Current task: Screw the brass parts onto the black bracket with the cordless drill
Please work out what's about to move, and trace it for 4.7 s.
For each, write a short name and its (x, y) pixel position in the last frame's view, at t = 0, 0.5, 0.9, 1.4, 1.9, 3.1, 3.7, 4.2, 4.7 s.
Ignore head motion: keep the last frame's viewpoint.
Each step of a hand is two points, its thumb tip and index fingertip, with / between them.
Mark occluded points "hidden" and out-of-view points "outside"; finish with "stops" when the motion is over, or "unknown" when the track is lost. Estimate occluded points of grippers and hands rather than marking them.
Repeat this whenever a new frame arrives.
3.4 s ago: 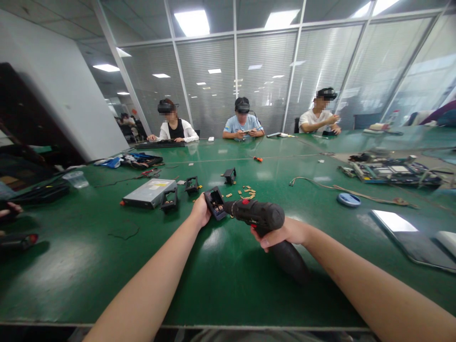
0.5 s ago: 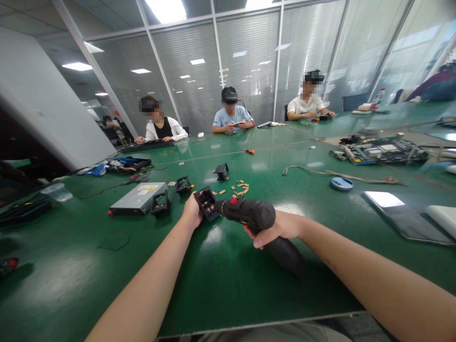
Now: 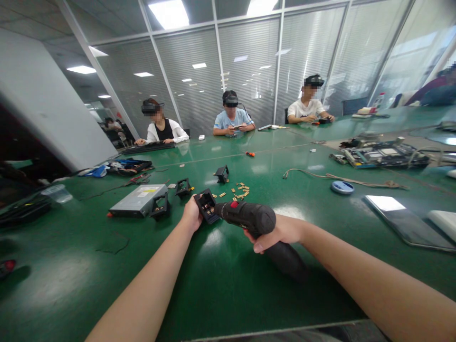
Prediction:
right hand: (256, 257)/(254, 240) (255, 259)/(253, 241) (256, 259)/(252, 242) (255, 259)/(252, 240) (257, 259)/(253, 242) (258, 254)/(239, 233) (257, 254)/(251, 239) stops

